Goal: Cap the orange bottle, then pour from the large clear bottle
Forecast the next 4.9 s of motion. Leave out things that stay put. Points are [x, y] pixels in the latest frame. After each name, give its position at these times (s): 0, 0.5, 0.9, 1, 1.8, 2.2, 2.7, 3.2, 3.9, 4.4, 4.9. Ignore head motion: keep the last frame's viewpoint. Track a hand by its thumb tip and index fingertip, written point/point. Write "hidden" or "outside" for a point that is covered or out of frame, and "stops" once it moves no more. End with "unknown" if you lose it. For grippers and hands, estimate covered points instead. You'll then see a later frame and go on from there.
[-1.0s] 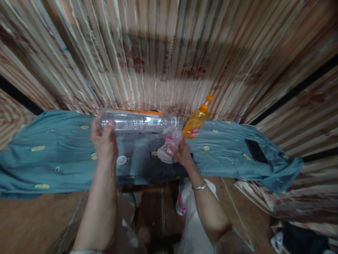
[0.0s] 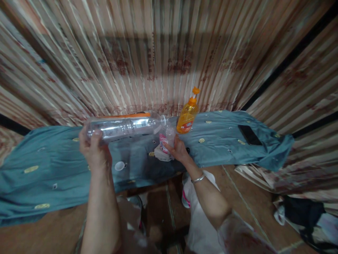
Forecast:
left hand: [100, 132]/[91, 121] [101, 132]/[94, 121] [101, 132]/[93, 122] [101, 132]/[93, 122] [101, 132]/[93, 122] [101, 132]/[93, 123] [100, 133]/[92, 121] [101, 133]/[93, 125] [101, 132]/[94, 125] stops

